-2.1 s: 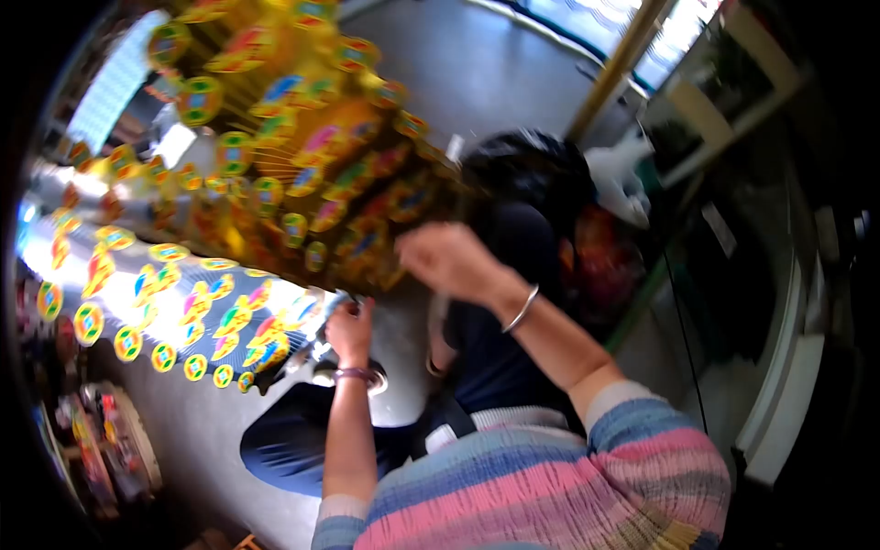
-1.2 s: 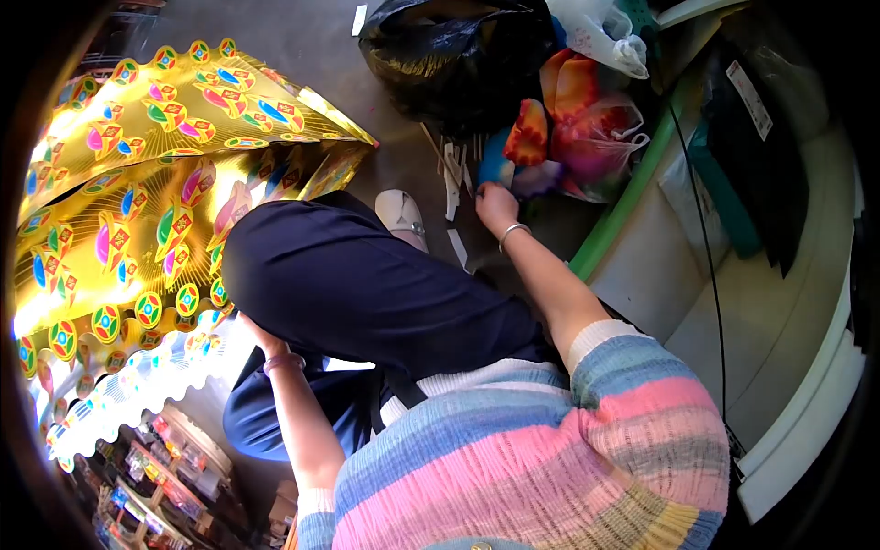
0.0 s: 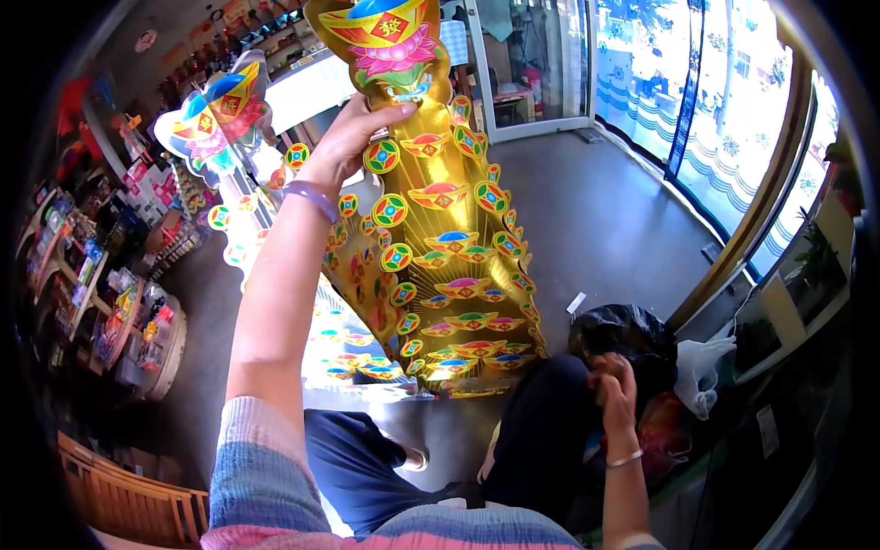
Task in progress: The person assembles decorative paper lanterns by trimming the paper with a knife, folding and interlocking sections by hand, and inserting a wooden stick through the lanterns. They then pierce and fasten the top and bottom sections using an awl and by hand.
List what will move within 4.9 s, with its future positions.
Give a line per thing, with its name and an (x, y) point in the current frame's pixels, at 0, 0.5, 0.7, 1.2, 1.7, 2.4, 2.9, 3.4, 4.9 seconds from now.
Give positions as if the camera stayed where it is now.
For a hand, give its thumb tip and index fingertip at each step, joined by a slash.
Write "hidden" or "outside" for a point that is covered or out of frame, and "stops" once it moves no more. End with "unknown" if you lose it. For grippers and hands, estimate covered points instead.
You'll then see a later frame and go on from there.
gold paper lantern tower: (437, 220) (392, 232) (362, 256) (326, 250) (323, 252) (329, 252) (338, 263) (365, 253) (398, 251)
awl with wooden handle: (602, 385) (541, 326) (552, 287) (414, 174) (399, 165) (399, 168) (380, 163) (369, 157) hidden
left hand: (415, 107)/(410, 91) (330, 158)/(328, 131) (274, 216)/(263, 169) (253, 262)/(246, 214) (259, 265)/(253, 222) (258, 254)/(257, 211) (273, 257)/(270, 211) (278, 258)/(272, 216) (319, 305)/(286, 252)
right hand: (605, 376)/(607, 356) (531, 349)/(531, 328) (552, 314)/(548, 275) (470, 207)/(417, 172) (455, 192)/(401, 163) (460, 190)/(407, 169) (442, 178)/(380, 169) (423, 171)/(357, 170) (483, 210)/(454, 192)

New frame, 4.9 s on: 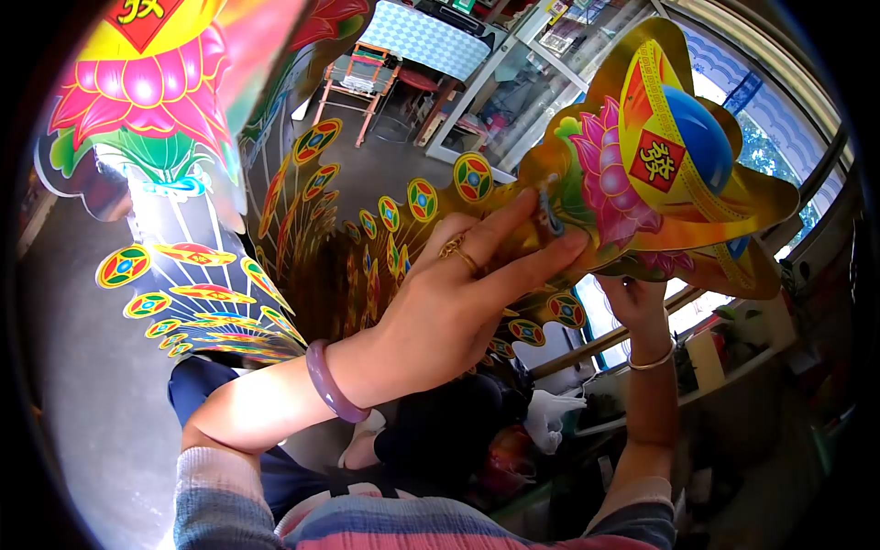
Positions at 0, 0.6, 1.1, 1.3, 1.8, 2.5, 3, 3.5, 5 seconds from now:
left hand: (489, 282)/(563, 244) (488, 284)/(564, 239) (485, 282)/(563, 238) (484, 281)/(562, 237) (485, 282)/(564, 240) (492, 281)/(573, 238) (485, 277)/(561, 234) (483, 282)/(560, 234) (491, 280)/(563, 226)
right hand: (596, 271)/(591, 252) (602, 277)/(600, 250) (595, 278)/(597, 247) (597, 271)/(599, 241) (603, 274)/(601, 244) (600, 271)/(601, 239) (600, 265)/(601, 231) (597, 265)/(599, 228) (576, 246)/(573, 203)

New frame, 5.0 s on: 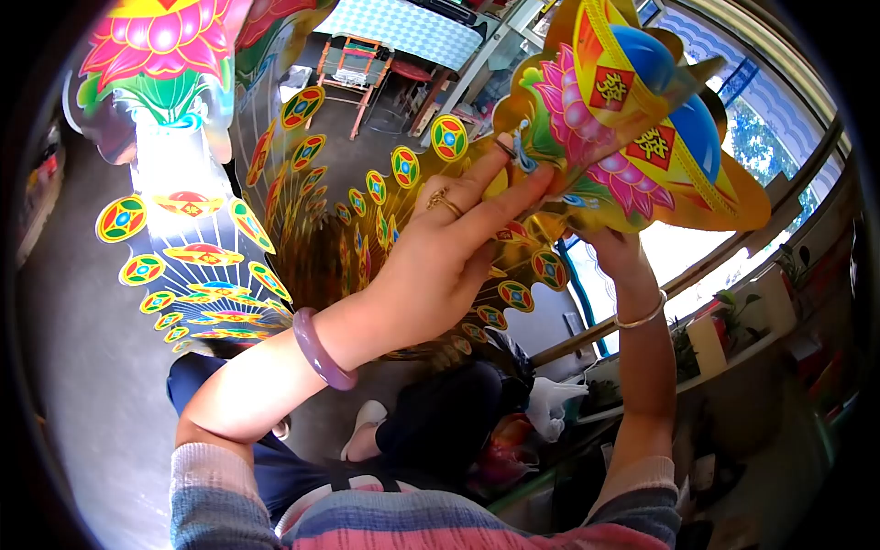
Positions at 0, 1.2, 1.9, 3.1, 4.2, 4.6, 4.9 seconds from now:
silver paper lantern tower: (193, 206) (233, 184) (211, 186) (196, 193) (196, 184) (236, 195) (271, 200)
awl with wooden handle: hidden (623, 209) hidden (383, 112) (364, 61) (355, 79) hidden
left hand: (479, 242)/(548, 180) (216, 69)/(241, 1) (149, 78)/(176, 12) (119, 93)/(161, 36) (77, 126)/(128, 84) (179, 239)/(158, 139) (171, 235)/(175, 123)
right hand: (567, 211)/(561, 167) (631, 234)/(630, 206) (532, 300)/(571, 235) (409, 162)/(382, 114) (373, 128)/(352, 98) (358, 121)/(335, 88) (376, 134)/(359, 102)

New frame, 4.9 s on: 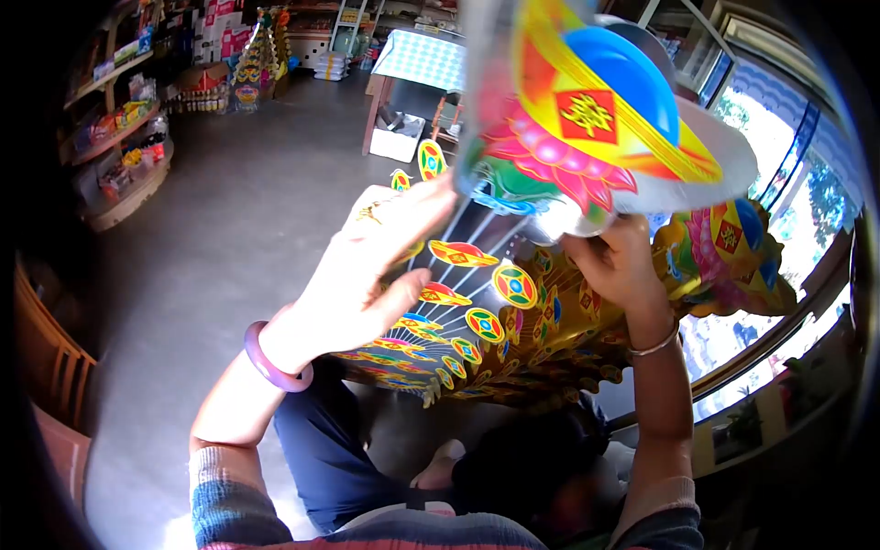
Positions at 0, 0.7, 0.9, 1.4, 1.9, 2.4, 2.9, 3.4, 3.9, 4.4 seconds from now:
silver paper lantern tower: (467, 261) (463, 245) (461, 244) (463, 244) (462, 244) (455, 243) (465, 235) (464, 231) (424, 276) (450, 335)
awl with wooden handle: hidden hidden hidden hidden hidden hidden hidden (575, 189) (647, 378) (503, 520)
left hand: (410, 277)/(453, 200) (428, 272)/(489, 190) (426, 273)/(488, 193) (431, 278)/(492, 189) (432, 275)/(487, 187) (429, 279)/(481, 188) (434, 204)/(476, 136) (432, 172)/(458, 111) (404, 157)/(402, 115) (411, 285)/(414, 259)
right hand: (565, 233)/(560, 209) (574, 244)/(576, 200) (570, 242)/(573, 193) (569, 231)/(564, 183) (573, 238)/(572, 212) (552, 187)/(556, 163) (553, 185)/(549, 162) (595, 210)/(583, 173) (642, 380)/(646, 367) (499, 516)/(502, 514)

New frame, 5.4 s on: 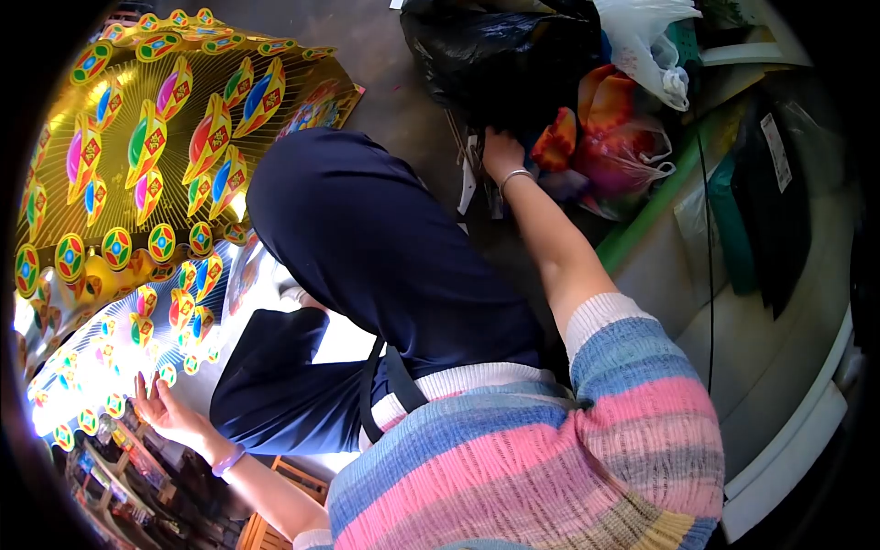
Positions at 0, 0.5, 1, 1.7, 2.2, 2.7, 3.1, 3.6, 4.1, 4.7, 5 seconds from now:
gold paper lantern tower: (165, 144) (165, 144) (165, 144) (165, 144) (165, 144) (165, 144) (105, 91) (76, 146) (51, 212) (53, 210) (59, 198)
thin wooden stick: hidden (488, 172) (509, 217) (494, 160) (46, 304) hidden hidden hidden hidden hidden hidden
right hand: (492, 144)/(490, 135) (495, 144)/(498, 147) (506, 270)/(507, 273) (531, 284)/(533, 277) (412, 143)/(386, 129) unknown

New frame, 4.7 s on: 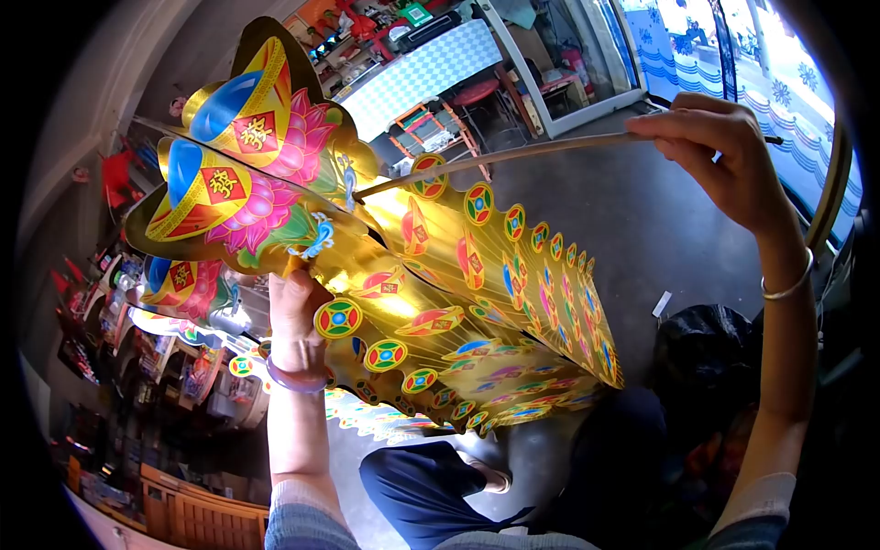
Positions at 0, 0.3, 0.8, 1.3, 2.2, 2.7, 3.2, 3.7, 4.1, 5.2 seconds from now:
gold paper lantern tower: (406, 275) (416, 276) (449, 268) (454, 269) (495, 251) (523, 234) (575, 207) (590, 200) (581, 208) (411, 275)
thin wooden stick: (577, 142) (551, 129) (557, 125) (552, 133) (552, 159) (563, 156) (572, 142) (572, 155) (556, 151) (501, 139)
left hand: (294, 277)/(288, 219) (292, 275)/(304, 237) (318, 284)/(312, 246) (325, 286)/(311, 250) (338, 290)/(310, 253) (353, 286)/(323, 248) (355, 294)/(320, 260) (362, 286)/(324, 253) (363, 285)/(327, 248) (364, 275)/(330, 232)
right hand: (662, 141)/(641, 128) (610, 118)/(591, 109) (586, 118)/(568, 113) (588, 139)/(568, 124) (588, 156)/(568, 148) (600, 159)/(582, 153) (596, 139)/(581, 136) (571, 144)/(584, 161) (521, 141)/(488, 125) (533, 138)/(527, 130)

